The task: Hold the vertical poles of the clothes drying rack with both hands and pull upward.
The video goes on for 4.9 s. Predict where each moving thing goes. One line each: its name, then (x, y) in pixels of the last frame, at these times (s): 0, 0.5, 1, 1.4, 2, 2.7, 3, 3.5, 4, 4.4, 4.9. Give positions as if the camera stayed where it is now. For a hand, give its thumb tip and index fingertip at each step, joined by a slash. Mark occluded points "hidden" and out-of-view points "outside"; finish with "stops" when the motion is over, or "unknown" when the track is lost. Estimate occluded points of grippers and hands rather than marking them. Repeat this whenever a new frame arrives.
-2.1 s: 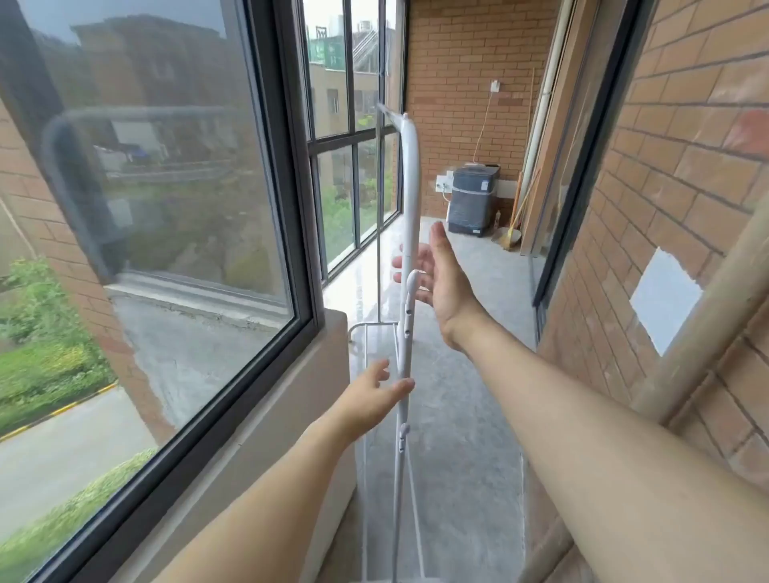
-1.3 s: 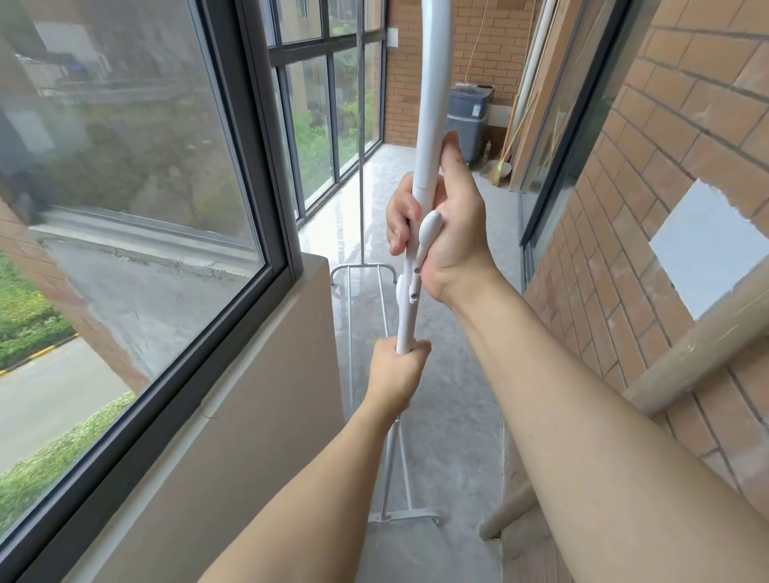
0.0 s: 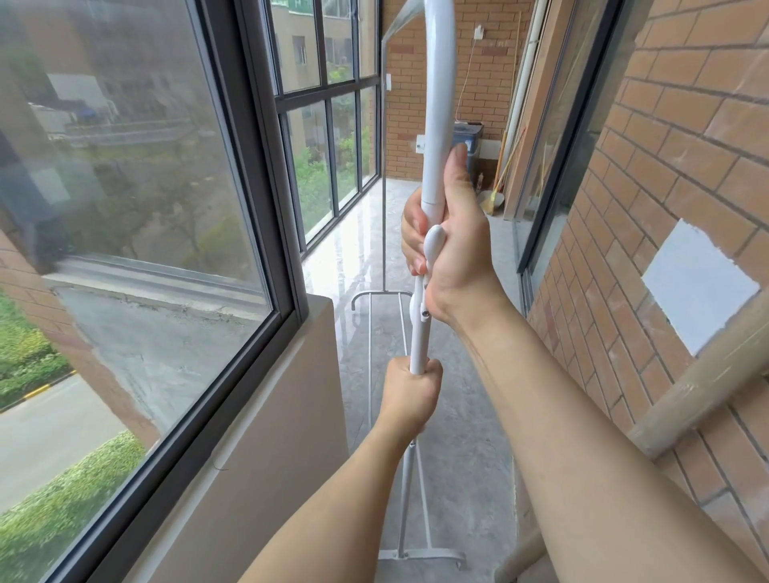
white metal clothes drying rack: (418, 334) (431, 290) (448, 245) (435, 220) (436, 191) (422, 163) (424, 154) (415, 142) (413, 134) (405, 128) (400, 118)
left hand: (433, 371)/(415, 383) (442, 328)/(427, 333) (455, 278)/(445, 282) (442, 251)/(435, 254) (442, 219)/(436, 218) (426, 190)/(423, 189) (429, 178)/(425, 176) (419, 166)/(414, 164) (418, 154)/(413, 153) (410, 148)/(404, 147) (404, 138)/(399, 137)
right hand: (451, 149)/(429, 231) (452, 110)/(437, 179) (479, 83)/(464, 136) (454, 78)/(443, 123) (456, 70)/(448, 109) (439, 61)/(432, 91) (437, 57)/(431, 86) (427, 55)/(420, 78) (421, 55)/(416, 77) (412, 53)/(405, 72) (406, 51)/(399, 68)

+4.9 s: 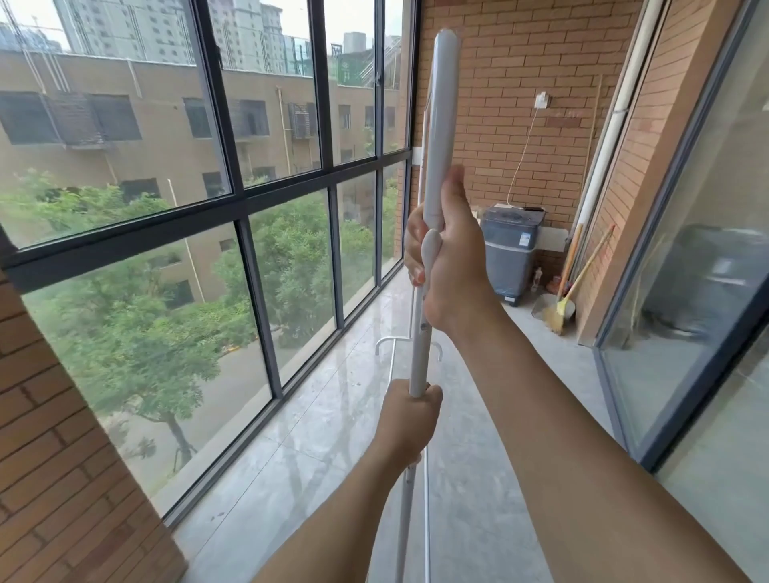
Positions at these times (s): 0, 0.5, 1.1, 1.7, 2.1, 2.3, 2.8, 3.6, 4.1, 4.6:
white metal clothes drying rack: (421, 352) (417, 285) (398, 247) (394, 216) (387, 206) (391, 203) (398, 194) (399, 178) (396, 174) (400, 169)
left hand: (430, 398)/(414, 410) (429, 332)/(415, 340) (408, 289)/(397, 291) (403, 254)/(394, 254) (396, 241)/(388, 242) (399, 237)/(391, 237) (405, 226)/(398, 226) (406, 206)/(400, 206) (403, 200)/(397, 199) (405, 193)/(400, 193)
right hand: (451, 169)/(418, 235) (431, 147)/(404, 191) (410, 143)/(397, 175) (401, 130)/(391, 156) (397, 130)/(389, 154) (400, 131)/(391, 153) (404, 128)/(398, 149) (405, 121)/(400, 138) stops

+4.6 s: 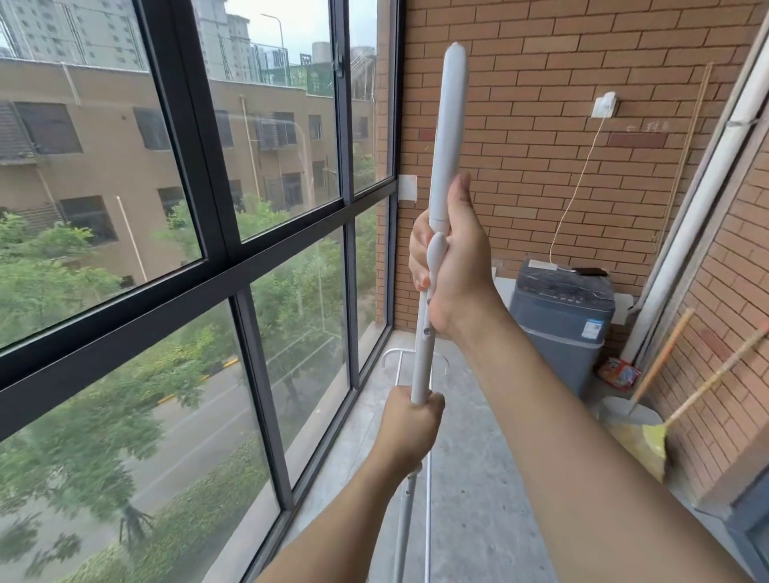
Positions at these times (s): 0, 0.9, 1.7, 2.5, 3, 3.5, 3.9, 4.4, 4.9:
white metal clothes drying rack: (423, 359) (392, 277) (407, 256) (396, 267) (395, 284) (380, 291) (352, 276) (341, 269) (345, 264)
left hand: (433, 406)/(417, 420) (406, 320)/(393, 324) (418, 295)/(406, 301) (407, 301)/(394, 305) (405, 316)/(397, 323) (388, 325)/(387, 324) (361, 311)/(358, 313) (353, 303)/(346, 303) (359, 293)/(351, 299)
right hand: (454, 175)/(434, 243) (405, 163)/(393, 202) (418, 154)/(405, 187) (408, 179)/(396, 208) (404, 200)/(395, 225) (385, 210)/(375, 234) (359, 199)/(348, 223) (345, 195)/(333, 216) (349, 192)/(338, 215)

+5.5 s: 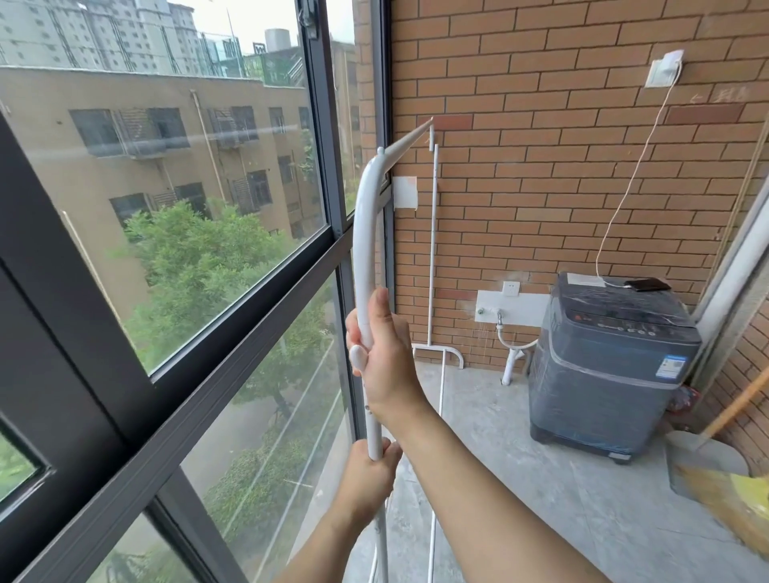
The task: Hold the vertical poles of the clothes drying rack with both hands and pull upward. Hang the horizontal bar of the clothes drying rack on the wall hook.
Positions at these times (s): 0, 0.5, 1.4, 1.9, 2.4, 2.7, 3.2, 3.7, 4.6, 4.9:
white metal clothes drying rack: (373, 427) (369, 432) (409, 254) (409, 254) (409, 254) (409, 254) (409, 254) (409, 254) (443, 172) (443, 172)
left hand: (393, 455)/(380, 469) (398, 482)/(383, 471) (408, 466)/(384, 463) (508, 280)/(498, 294) (490, 194)/(493, 197) (465, 168)/(467, 173) (439, 144)/(439, 147) (431, 136)/(428, 142) (436, 134)/(436, 136) (436, 134)/(436, 136)
right hand: (376, 289)/(356, 341) (370, 298)/(338, 344) (477, 285)/(459, 290) (571, 233)/(560, 235) (533, 185)/(528, 185) (504, 167)/(501, 167) (463, 150)/(461, 149) (438, 152)/(436, 154) (437, 155)/(439, 160) (437, 155)/(439, 160)

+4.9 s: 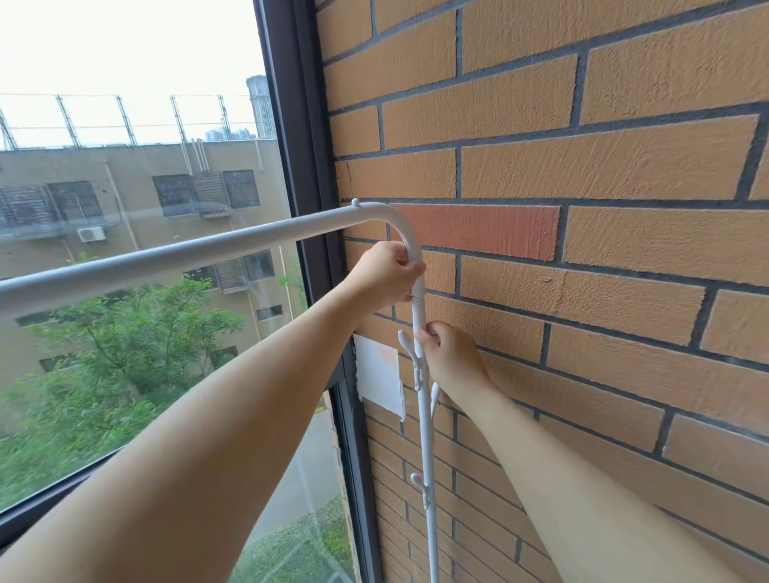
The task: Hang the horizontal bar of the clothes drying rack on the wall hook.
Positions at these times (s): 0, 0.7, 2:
left hand: (419, 261)/(421, 267) (420, 269)/(421, 270) (361, 261)/(362, 238)
right hand: (420, 326)/(419, 346) (421, 326)/(419, 345) (417, 301)/(410, 308)

